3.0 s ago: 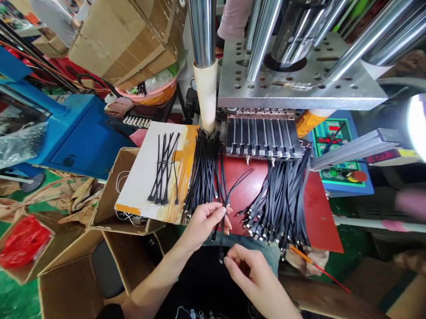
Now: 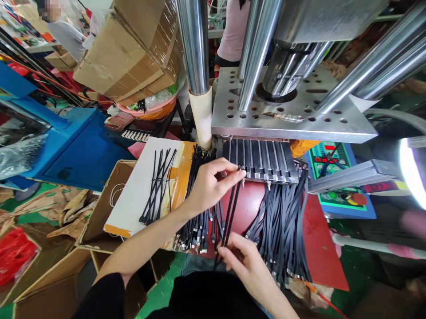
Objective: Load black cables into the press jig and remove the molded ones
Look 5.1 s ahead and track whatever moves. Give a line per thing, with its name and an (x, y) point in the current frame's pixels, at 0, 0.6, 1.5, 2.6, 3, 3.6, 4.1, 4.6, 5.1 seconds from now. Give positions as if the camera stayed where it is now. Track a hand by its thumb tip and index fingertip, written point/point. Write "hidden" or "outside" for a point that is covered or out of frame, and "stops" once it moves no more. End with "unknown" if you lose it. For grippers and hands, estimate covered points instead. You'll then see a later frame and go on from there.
pair of flat black cables: (231, 213) (233, 157) (236, 157) (230, 156) stops
pair of flat black cables: hidden hidden hidden hidden (231, 248) (256, 239) (259, 243) (238, 219) (250, 160)
left hand: (246, 173)/(240, 181) (225, 181)/(233, 174) (237, 175)/(236, 153) (207, 196)/(206, 198) (239, 231)/(233, 236) (251, 253)/(248, 224) (264, 232)/(261, 242) (250, 186)/(249, 194) (241, 167)/(247, 159)
right hand: (220, 245)/(225, 260) (224, 150)/(235, 161) (247, 158)/(237, 147) (292, 221)/(289, 226) (262, 258)/(264, 280) (244, 249)/(241, 263) (261, 253)/(254, 246) (227, 244)/(233, 263) (242, 146)/(253, 159)

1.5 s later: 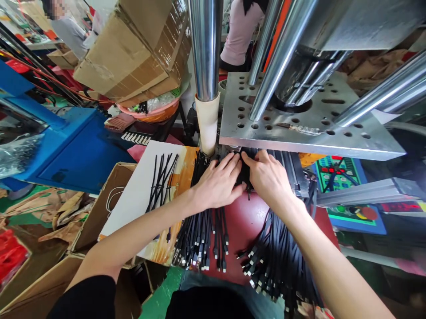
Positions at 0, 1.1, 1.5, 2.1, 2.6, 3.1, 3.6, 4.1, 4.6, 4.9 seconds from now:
pair of flat black cables: hidden hidden (239, 273) (266, 263) (272, 271) (247, 241) (259, 173) (256, 167) (257, 168) (262, 171)
left hand: (244, 187)/(243, 163) (210, 207)/(208, 208) (249, 255)/(240, 258) (263, 282)/(256, 244) (279, 261)/(275, 270) (263, 205)/(260, 213) (249, 179)/(255, 170) (255, 200)/(259, 182) (257, 163)/(254, 152) (254, 166)/(255, 162)
right hand: (254, 169)/(243, 156) (303, 240)/(297, 243) (274, 288)/(276, 312) (254, 275)/(250, 291) (273, 281)/(265, 272) (235, 268)/(240, 288) (252, 158)/(261, 171) (256, 155)/(257, 159) (265, 152)/(255, 147) (277, 169)/(268, 158)

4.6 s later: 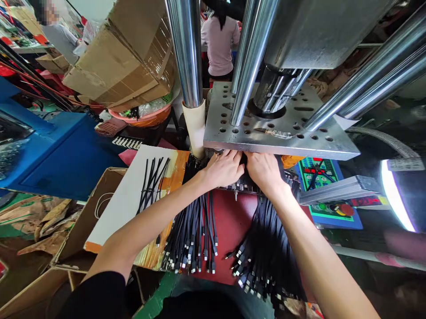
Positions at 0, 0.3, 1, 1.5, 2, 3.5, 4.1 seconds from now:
pair of flat black cables: hidden hidden hidden (229, 278) (236, 275) (246, 250) (265, 175)
left hand: (243, 164)/(240, 153) (238, 167)/(240, 163) (199, 211)/(196, 220) (226, 248)/(217, 266) (237, 281)/(227, 297) (278, 219)/(259, 224) (255, 182)/(259, 171)
right hand: (249, 153)/(241, 149) (260, 169)/(252, 159) (272, 260)/(274, 272) (235, 288)/(239, 313) (231, 315)/outside (231, 256)/(235, 278) (254, 163)/(265, 175)

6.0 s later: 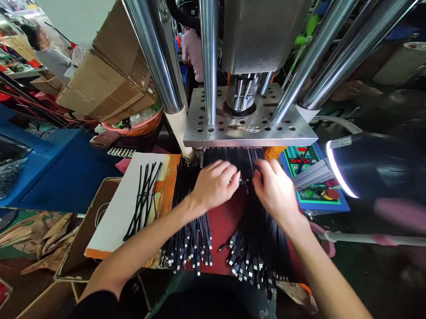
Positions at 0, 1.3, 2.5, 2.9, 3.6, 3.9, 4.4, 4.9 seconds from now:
pair of flat black cables: (244, 166) (238, 159) stops
pair of flat black cables: hidden (239, 256) (236, 242) (232, 220) (256, 165) (256, 165) (259, 165) (257, 162)
left hand: (236, 172)/(233, 176) (236, 296)/(228, 310) (252, 248)/(239, 243) (252, 185)/(240, 194) (251, 189)/(256, 183) (256, 193)/(257, 178) (265, 186)/(258, 164) (253, 148)/(253, 143)
right hand: (254, 171)/(249, 166) (237, 235)/(238, 252) (236, 249)/(231, 257) (221, 257)/(228, 275) (248, 158)/(259, 167) (253, 158)/(252, 159) (266, 167)/(255, 158) (260, 146)/(249, 133)

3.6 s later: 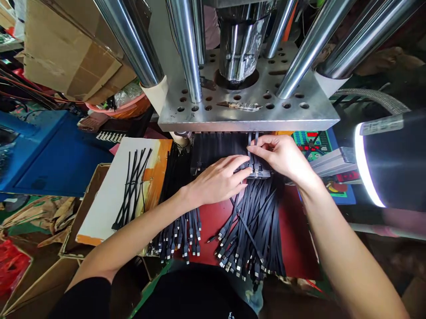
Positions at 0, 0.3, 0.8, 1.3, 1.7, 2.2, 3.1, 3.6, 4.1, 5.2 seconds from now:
orange-handled tool with red cord: (296, 280) (296, 280) (296, 280) (296, 280) (296, 280) (296, 280) (308, 274) outside outside outside
left hand: (244, 183)/(251, 176) (250, 188)/(253, 170) (261, 180)/(256, 154) (251, 135)/(251, 129) (184, 280)/(190, 281) (181, 251)/(178, 260) (181, 248)/(176, 249) unknown
right hand: (243, 148)/(256, 158) (249, 147)/(249, 148) (265, 158)/(253, 147) (259, 133)/(248, 117) unknown

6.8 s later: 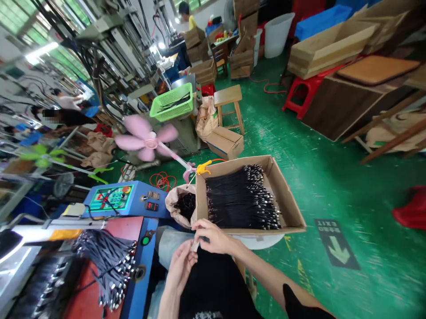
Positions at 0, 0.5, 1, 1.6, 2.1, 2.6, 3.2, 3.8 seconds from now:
single flat black cable: (100, 277) (100, 277) (100, 277) (100, 277) (100, 277) (100, 277) (103, 285) hidden
small white paper slip: (196, 245) (190, 257) (177, 278) (167, 248) (209, 193) (169, 213) hidden hidden
left hand: (195, 242)/(193, 242) (188, 260)/(188, 258) (187, 284)/(194, 282) (166, 271)/(185, 261) (159, 276)/(166, 275) unknown
right hand: (198, 242)/(194, 245) (191, 241)/(201, 247) (166, 262)/(184, 264) (178, 243)/(196, 244) (211, 187)/(216, 188) (183, 201)/(190, 198) (104, 290)/(114, 277) (71, 285)/(82, 276)

